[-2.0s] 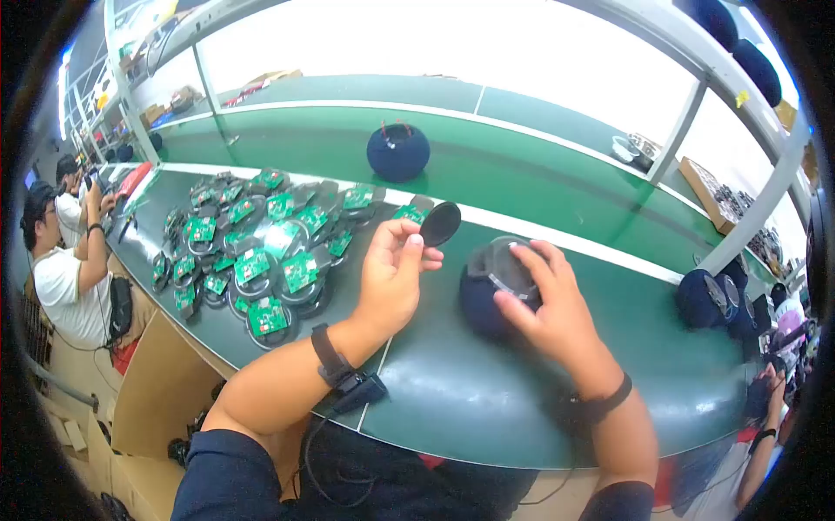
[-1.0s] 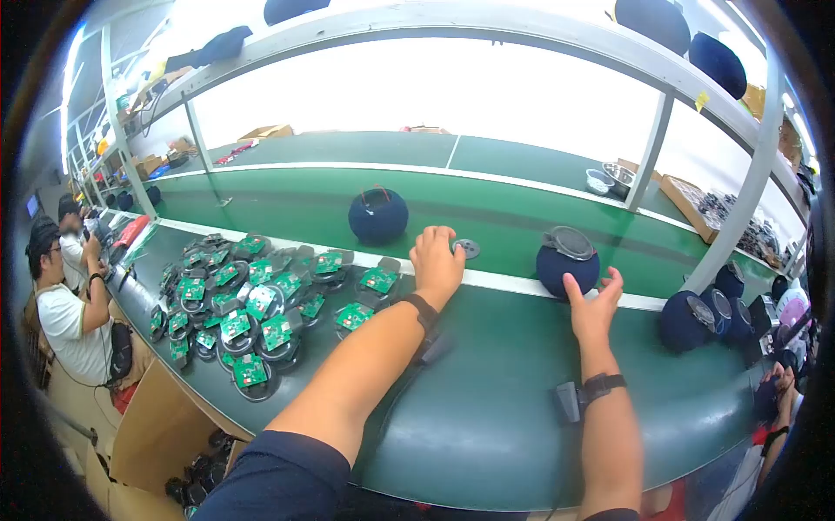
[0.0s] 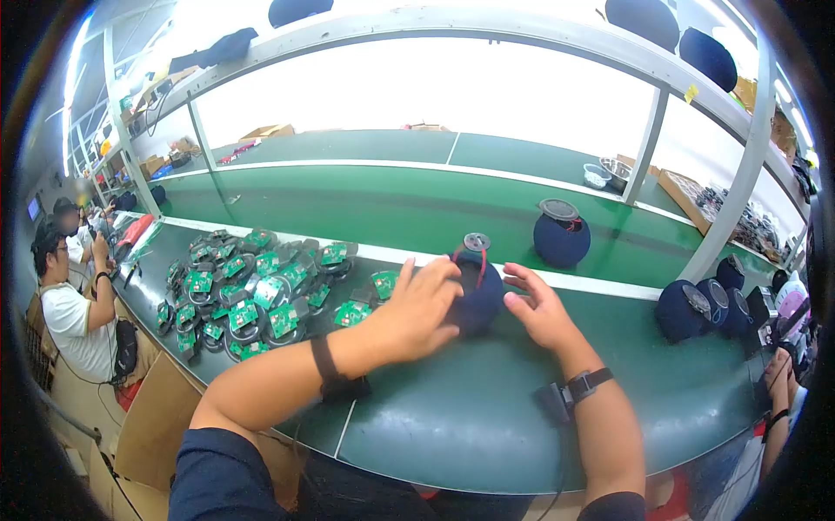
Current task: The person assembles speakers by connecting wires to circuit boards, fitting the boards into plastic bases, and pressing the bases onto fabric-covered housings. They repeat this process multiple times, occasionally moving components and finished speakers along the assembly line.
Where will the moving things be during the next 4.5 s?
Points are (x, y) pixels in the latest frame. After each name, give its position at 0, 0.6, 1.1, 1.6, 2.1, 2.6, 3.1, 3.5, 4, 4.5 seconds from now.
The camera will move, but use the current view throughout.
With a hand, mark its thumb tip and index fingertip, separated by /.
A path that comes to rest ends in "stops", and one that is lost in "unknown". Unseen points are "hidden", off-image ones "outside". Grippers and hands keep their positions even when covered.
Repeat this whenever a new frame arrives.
navy fabric speaker housing with wires: (470, 294) (445, 355) (427, 366) (426, 366) (423, 365) (430, 366) stops
round plastic base with green circuit board: (385, 285) (385, 285) (386, 290) (384, 288) (359, 266) (400, 319) (420, 326) stops
left hand: (451, 332)/(458, 294) (372, 299)/(365, 270) (397, 312)/(380, 285) (403, 307)/(381, 268) (381, 270)/(372, 264) (387, 334)/(376, 282) (391, 344)/(376, 296) (394, 349)/(379, 301) (395, 339)/(371, 292) (398, 349)/(381, 303)
right hand: (504, 299)/(508, 266) (464, 348)/(465, 316) (444, 351)/(430, 326) (438, 343)/(432, 336) (429, 355)/(421, 357) (425, 371)/(426, 364) (433, 372)/(433, 364) (438, 371)/(440, 363) (434, 360)/(438, 354) (432, 364)/(436, 359)

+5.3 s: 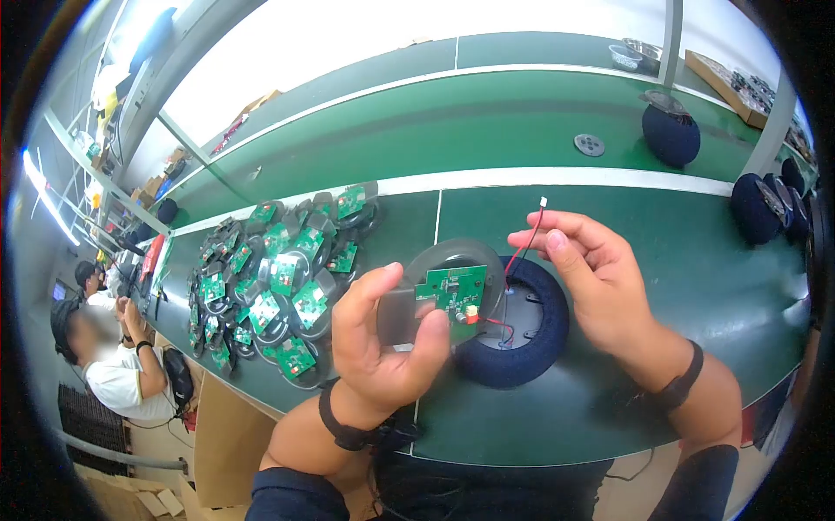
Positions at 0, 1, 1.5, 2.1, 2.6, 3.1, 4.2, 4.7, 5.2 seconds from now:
round plastic base with green circuit board: (453, 293) (462, 295) (462, 294) (473, 305) (485, 304) (478, 296) (476, 289) (466, 284) (460, 300)
left hand: (436, 318)/(387, 265) (443, 313)/(404, 252) (445, 311)/(403, 250) (454, 324)/(418, 264) (465, 326)/(432, 261) (460, 314)/(422, 246) (462, 303)/(425, 244) (445, 286)/(411, 234) (441, 329)/(381, 273)
right hand: (551, 236)/(524, 233) (514, 323)/(515, 310) (526, 305)/(512, 305) (520, 338)/(521, 324) (531, 338)/(534, 323) (519, 326)/(522, 309) (521, 317)/(522, 306) (520, 314)/(518, 298) (528, 309)/(539, 296)

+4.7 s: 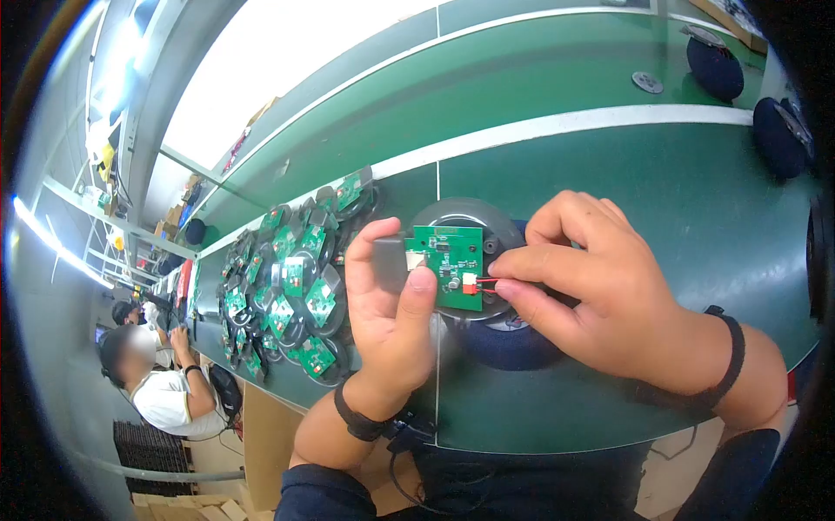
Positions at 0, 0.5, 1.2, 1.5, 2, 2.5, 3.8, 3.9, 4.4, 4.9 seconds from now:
navy fabric speaker housing with wires: (509, 310) (509, 310) (509, 310) (509, 310) (509, 310) (509, 310) (487, 324) (489, 324) (489, 316) (482, 309)
round plastic base with green circuit board: (455, 263) (443, 285) (463, 273) (472, 271) (466, 266) (478, 282) (446, 313) (447, 311) (449, 302) (447, 295)
round dark rubber pad: hidden hidden hidden hidden hidden (473, 279) (439, 320) (442, 320) (441, 312) (443, 304)
left hand: (427, 270)/(386, 216) (424, 322)/(346, 268) (439, 289)/(378, 219) (454, 293)/(397, 221) (449, 305)/(401, 240) (452, 305)/(435, 272) (419, 266)/(410, 253) (425, 272)/(416, 259) (440, 289)/(425, 260) (438, 275)/(420, 244)
right hand: (522, 292)/(515, 274) (525, 287)/(534, 271) (519, 291)/(514, 232) (505, 293)/(495, 191) (516, 273)/(487, 225) (516, 351)/(487, 246) (470, 365)/(449, 224) (470, 361)/(454, 216) (477, 356)/(467, 209) (476, 352)/(467, 195)

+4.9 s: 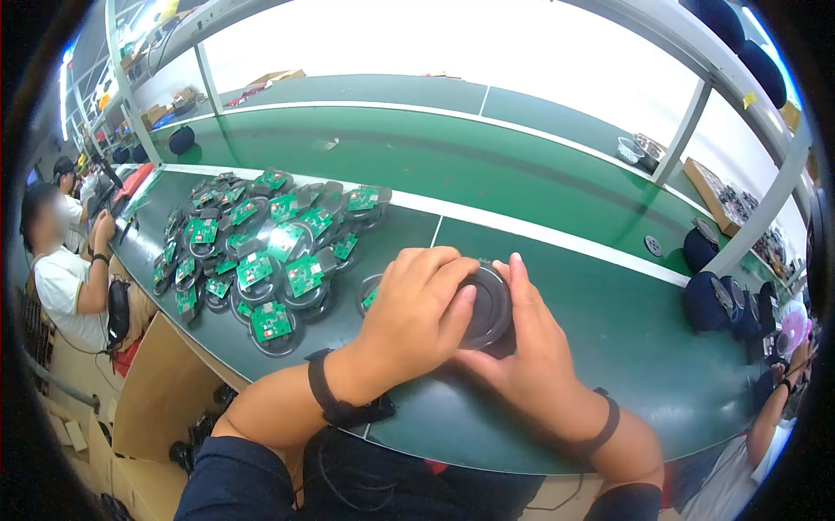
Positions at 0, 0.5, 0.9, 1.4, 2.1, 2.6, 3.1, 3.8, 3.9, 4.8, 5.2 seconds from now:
navy fabric speaker housing with wires: (475, 326) (472, 321) (472, 320) (472, 321) (579, 221) (598, 208) (623, 201) stops
round plastic base with green circuit board: (472, 305) (469, 297) (472, 296) (487, 304) (589, 204) (607, 191) (633, 183) stops
round dark rubber pad: (478, 307) (478, 317) (477, 313) (459, 301) (492, 174) (500, 173) (523, 171) stops
left hand: (471, 291)/(469, 268) (471, 314)/(470, 301) (462, 304)/(458, 289) (429, 304)/(419, 292) (478, 172)/(474, 174) (513, 191)/(503, 195) (473, 235)/(486, 254) (470, 266)/(483, 285) (473, 268)/(485, 286) (487, 240)/(496, 281) (456, 139)/(442, 210)
right hand: (459, 354)/(517, 254) (462, 347)/(501, 264) (469, 349)/(501, 276) (470, 352)/(495, 287) (579, 214)/(602, 194) (601, 197)/(633, 184) (657, 263)/(646, 249) (639, 298)/(627, 281) (639, 300)/(627, 283) (647, 285)/(629, 272) (528, 240)/(517, 252)

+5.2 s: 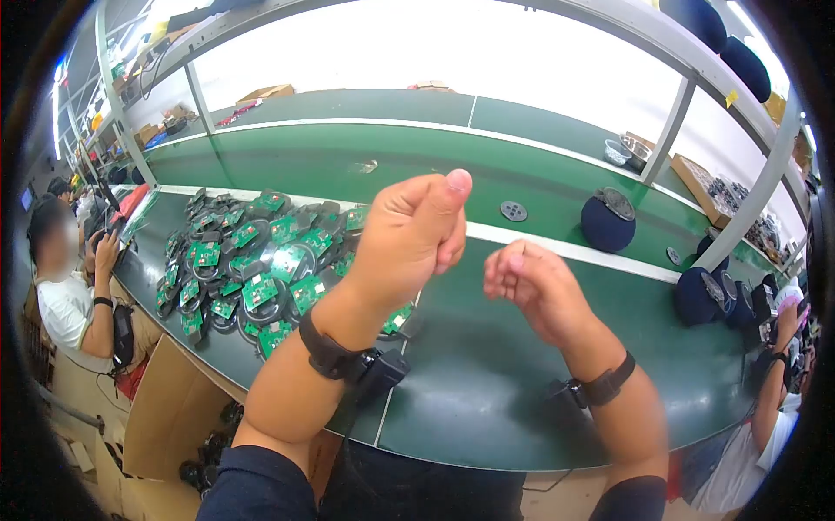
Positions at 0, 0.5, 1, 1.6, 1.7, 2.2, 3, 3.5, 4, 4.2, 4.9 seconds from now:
round plastic base with green circuit board: (397, 320) (397, 320) (397, 320) (397, 320) (397, 320) (397, 320) (471, 338) (500, 337) (520, 301) (518, 295) (498, 298)
left hand: (450, 171)/(440, 236) (441, 273)/(415, 285) (442, 302)/(422, 297) (461, 311)/(436, 312) (468, 319)/(441, 316) (469, 329)/(439, 325) (472, 287)/(464, 299) (489, 310)/(486, 315) (489, 321)/(496, 304) (485, 316)/(494, 302) (464, 291)/(471, 268)
right hand: (519, 255)/(510, 267) (531, 308)/(522, 322) (532, 323)/(533, 328) (519, 345)/(523, 342) (518, 344)/(522, 340) (522, 350)/(523, 354) (506, 382)/(513, 368) (489, 371)/(489, 357) (518, 323)/(510, 303) (518, 323)/(514, 298) (507, 351)/(500, 344)

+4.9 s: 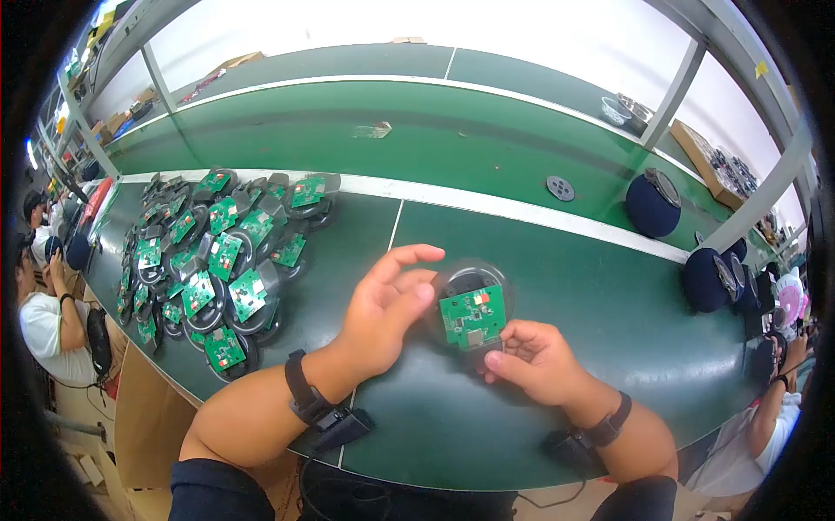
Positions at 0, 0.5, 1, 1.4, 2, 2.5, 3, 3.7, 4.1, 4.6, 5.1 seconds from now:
round plastic base with green circuit board: (472, 310) (489, 309) (490, 319) (494, 301) (505, 322) (515, 294) (501, 285) (513, 304) (509, 305) (505, 289) (514, 293)
left hand: (429, 291)/(439, 256) (452, 308)/(474, 294) (469, 340)/(479, 324) (468, 341)/(476, 319) (472, 339)/(474, 330) (472, 329)/(473, 325) (459, 307)/(464, 302) (476, 348)/(480, 337) (480, 343)/(480, 335) stops
right hand: (488, 361)/(480, 350) (487, 360)/(480, 355) (494, 342)/(485, 334) (493, 347)/(485, 328) (500, 335)/(493, 319) (513, 324)/(507, 307) (523, 311)/(518, 282) (498, 341)/(491, 314) (511, 335)/(504, 303) (501, 336)/(493, 311) (506, 332)/(502, 310)

